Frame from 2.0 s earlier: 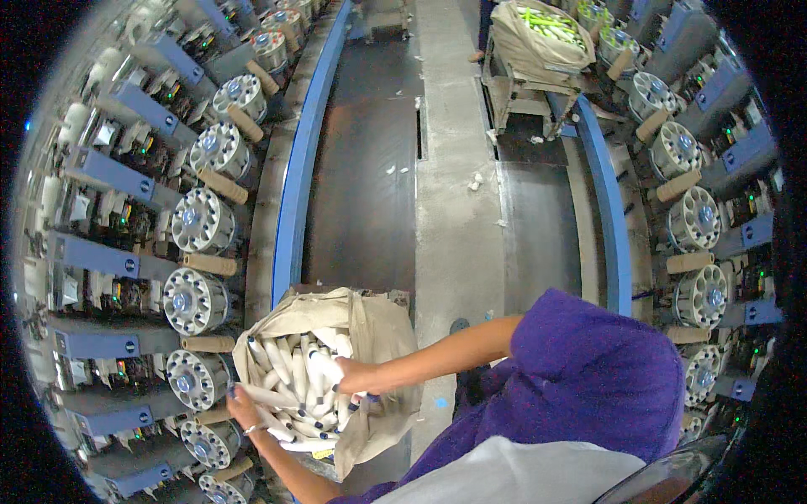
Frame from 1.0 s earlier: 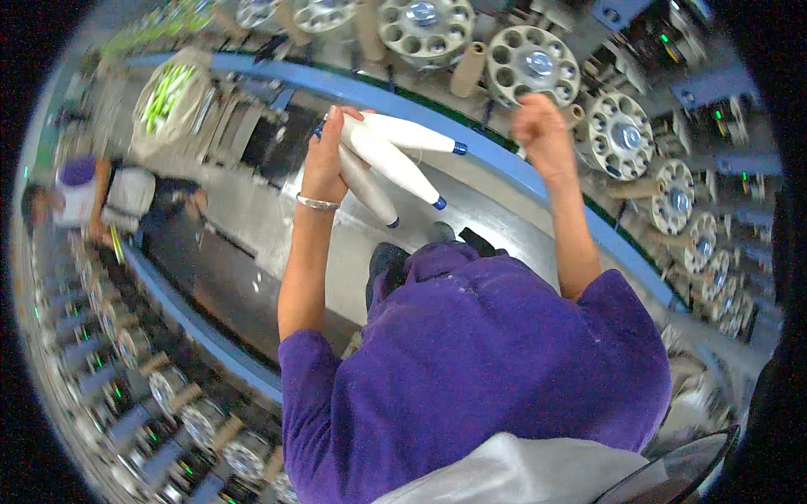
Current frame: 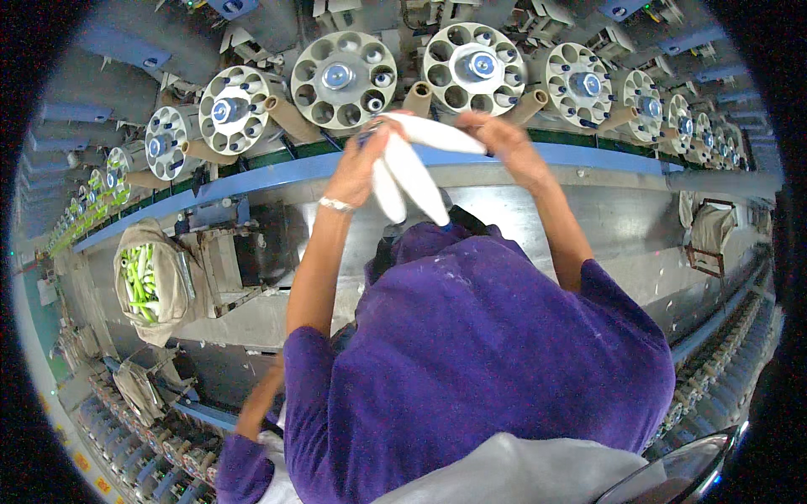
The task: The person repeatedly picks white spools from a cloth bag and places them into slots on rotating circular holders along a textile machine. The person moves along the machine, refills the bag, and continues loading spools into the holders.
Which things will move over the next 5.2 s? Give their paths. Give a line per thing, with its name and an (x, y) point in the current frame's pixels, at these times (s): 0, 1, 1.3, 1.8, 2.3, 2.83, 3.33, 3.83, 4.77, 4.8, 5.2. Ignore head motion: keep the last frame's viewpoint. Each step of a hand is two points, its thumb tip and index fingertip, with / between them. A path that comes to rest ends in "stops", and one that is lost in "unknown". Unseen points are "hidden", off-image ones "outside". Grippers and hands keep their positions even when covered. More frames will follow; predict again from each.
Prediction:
bunch of white spools: (406, 170) (425, 123) (424, 118) (426, 51) (441, 75) hidden hidden hidden hidden hidden hidden
white spool with blue tips: hidden (472, 115) (454, 99) hidden hidden hidden hidden hidden hidden hidden hidden
white spool with blue tips: hidden hidden hidden hidden hidden hidden (376, 128) (383, 112) (304, 171) (310, 166) (312, 130)
left hand: (378, 121)/(397, 132) (391, 57)/(407, 69) (377, 58)/(404, 68) (433, 42)/(424, 33) (498, 92)/(503, 85) (388, 218)/(380, 208) (443, 261)/(421, 257) (445, 255)/(423, 252) (274, 171)/(277, 159) (278, 166)/(282, 155) (283, 129)/(281, 108)
right hand: (491, 125)/(481, 120) (476, 109)/(459, 124) (457, 107)/(459, 124) (455, 59)/(457, 80) (480, 63)/(472, 68) (462, 101)/(458, 88) (382, 134)/(378, 128) (382, 134)/(379, 128) (360, 160)/(380, 180) (368, 156)/(388, 177) (462, 134)/(467, 136)

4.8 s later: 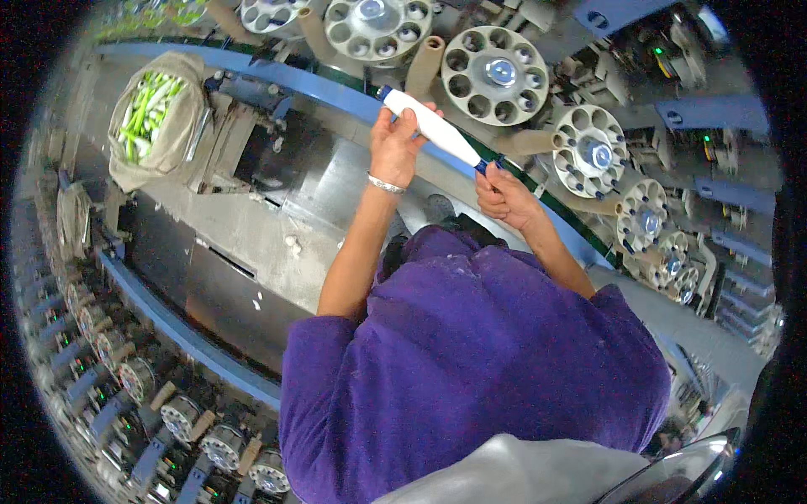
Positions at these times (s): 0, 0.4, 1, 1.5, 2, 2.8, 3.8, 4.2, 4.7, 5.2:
white spool with blue tips: (432, 129) (468, 105) (563, 133) (562, 134) hidden hidden hidden hidden hidden hidden
bunch of white spools: hidden hidden hidden hidden hidden hidden (418, 503) (418, 477) (395, 497) (378, 459)
white spool with blue tips: hidden hidden hidden hidden hidden hidden (365, 469) (375, 464) (354, 478) (345, 470)
left hand: (408, 106)/(412, 97) (454, 85)/(457, 63) (520, 169)/(516, 179) (559, 185)/(551, 189) (471, 198)/(466, 185) (390, 446)/(383, 447) (407, 501)/(409, 499) (418, 469)/(414, 464) (387, 497)/(383, 497) (367, 456)/(361, 450)
right hand: (490, 161)/(491, 190) (545, 191)/(546, 194) (576, 159)/(547, 150) (584, 133)/(571, 132) (591, 154)/(599, 156) (382, 365)/(368, 372) (371, 463)/(361, 464) (387, 458)/(374, 457) (379, 475)/(371, 469) (377, 470)/(346, 450)

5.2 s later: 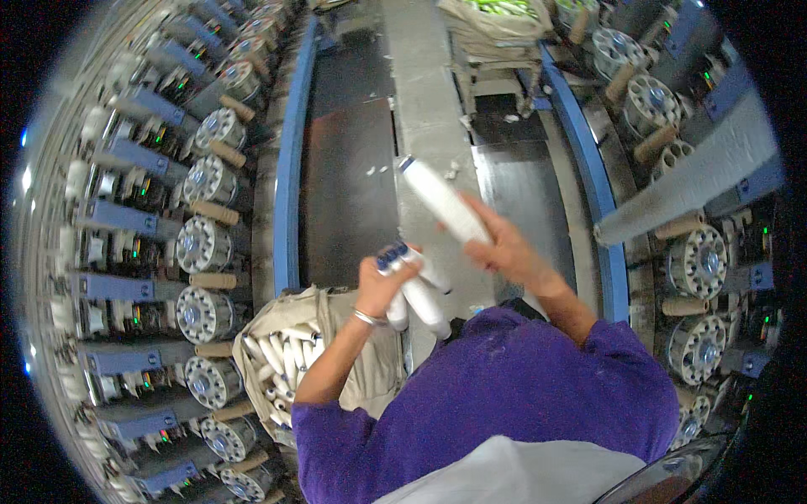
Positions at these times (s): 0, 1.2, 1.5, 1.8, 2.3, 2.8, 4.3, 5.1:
bunch of white spools: (414, 287) (611, 123) (646, 139) (669, 147) (668, 117) (675, 150) (680, 128) (679, 153)
white spool with blue tips: (445, 202) (629, 139) (671, 192) (683, 194) hidden hidden hidden hidden
left hand: (417, 266)/(417, 257) (610, 106)/(613, 118) (650, 129)/(650, 140) (668, 140)/(668, 146) (667, 122)/(670, 126) (675, 163)/(678, 163) (693, 126)/(689, 138) (694, 188)/(689, 193)
right hand: (468, 247)/(454, 205) (664, 193)/(658, 186) (674, 197)/(661, 196) (681, 192)/(672, 189) (670, 153)/(671, 154) (696, 189)/(693, 187) (677, 143)/(677, 156) (710, 153)/(705, 159)

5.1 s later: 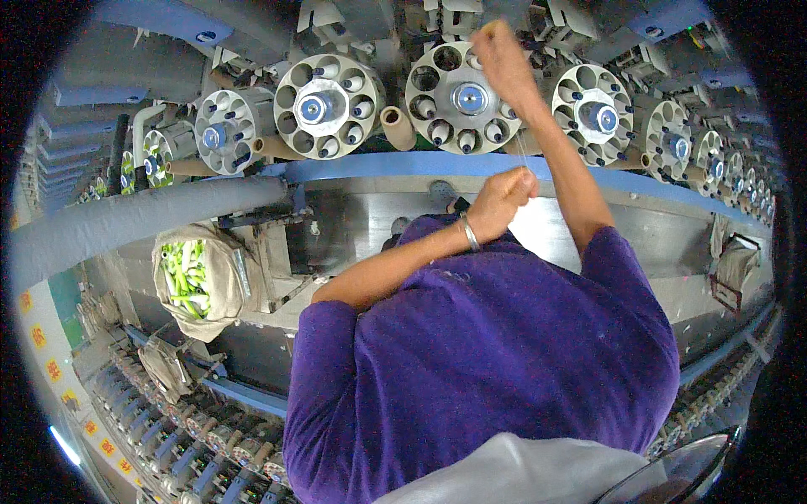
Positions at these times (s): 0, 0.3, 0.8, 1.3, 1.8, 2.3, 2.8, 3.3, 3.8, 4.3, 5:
cart with cloth bag of white spools: hidden hidden hidden (515, 479) (532, 464) (533, 456) (529, 449) (529, 449) (531, 443) (534, 417) (523, 444)
bunch of white spools: hidden hidden hidden hidden hidden hidden (538, 451) (565, 472) (586, 481) (575, 443) (541, 474)
white spool with blue tips: hidden hidden hidden hidden hidden hidden hidden (477, 467) (471, 479) (464, 480) (410, 427)
left hand: (524, 167)/(526, 178) (341, 108)/(336, 87) (439, 247)/(433, 236) (454, 423)/(449, 423) (538, 444)/(539, 441) (540, 444)/(545, 442) (537, 449)/(540, 448) (563, 480)/(562, 478) (562, 479)/(564, 481) (558, 451)/(563, 455) (521, 487)/(525, 486)
right hand: (460, 62)/(464, 75) (474, 86)/(480, 88) (486, 88)/(470, 63) (423, 318)/(411, 321) (468, 439)/(467, 443) (495, 459)/(499, 460) (500, 452)/(503, 452) (488, 462)/(476, 467) (475, 481)/(471, 474) (472, 480)/(462, 476) (431, 429)/(410, 421)

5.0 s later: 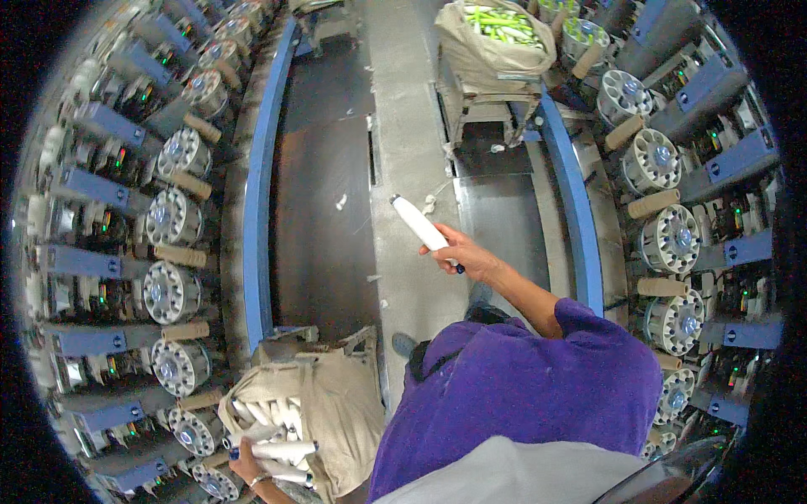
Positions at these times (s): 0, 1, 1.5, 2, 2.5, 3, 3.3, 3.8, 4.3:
bunch of white spools: (280, 459) (572, 129) (612, 137) (637, 153) (630, 134) (607, 108) (621, 112) (616, 95) (627, 100)
white spool with blue tips: (424, 229) (589, 145) (629, 157) hidden hidden hidden hidden hidden hidden
white spool with blue tips: hidden hidden hidden (646, 156) (638, 137) (616, 113) (632, 134) (639, 152) hidden
left hand: (249, 437)/(248, 441) (583, 118)/(586, 122) (624, 128)/(628, 137) (652, 135)/(642, 133) (639, 111)/(634, 114) (613, 90)/(609, 93) (635, 101)/(633, 108) (626, 78)/(628, 87) (641, 81)/(643, 95)
right hand: (435, 257)/(424, 230) (599, 187)/(592, 197) (629, 175)/(622, 174) (674, 240)/(667, 240) (686, 248)/(694, 248) (650, 167)/(647, 162) (629, 143)/(623, 146) (649, 160)/(644, 155) (634, 113)/(642, 114)

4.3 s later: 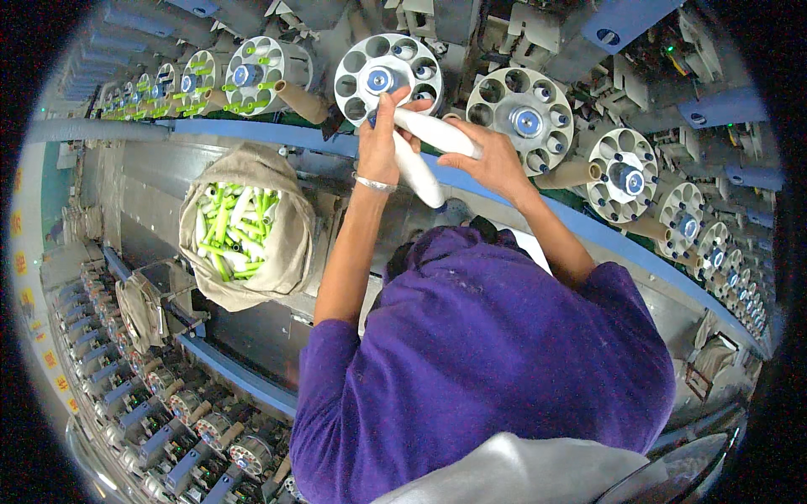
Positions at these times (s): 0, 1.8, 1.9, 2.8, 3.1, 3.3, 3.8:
left hand: (386, 96)/(412, 93) (520, 94)/(517, 94) (526, 108)/(525, 111) (441, 260)/(436, 254) (445, 373)/(441, 367) (473, 449)/(472, 447) (530, 487)/(526, 488)
right hand: (444, 162)/(447, 126) (529, 77)/(530, 86) (540, 70)/(540, 80) (514, 82)/(500, 51) (413, 306)/(394, 304) (439, 400)/(429, 405) (445, 452)/(443, 454)

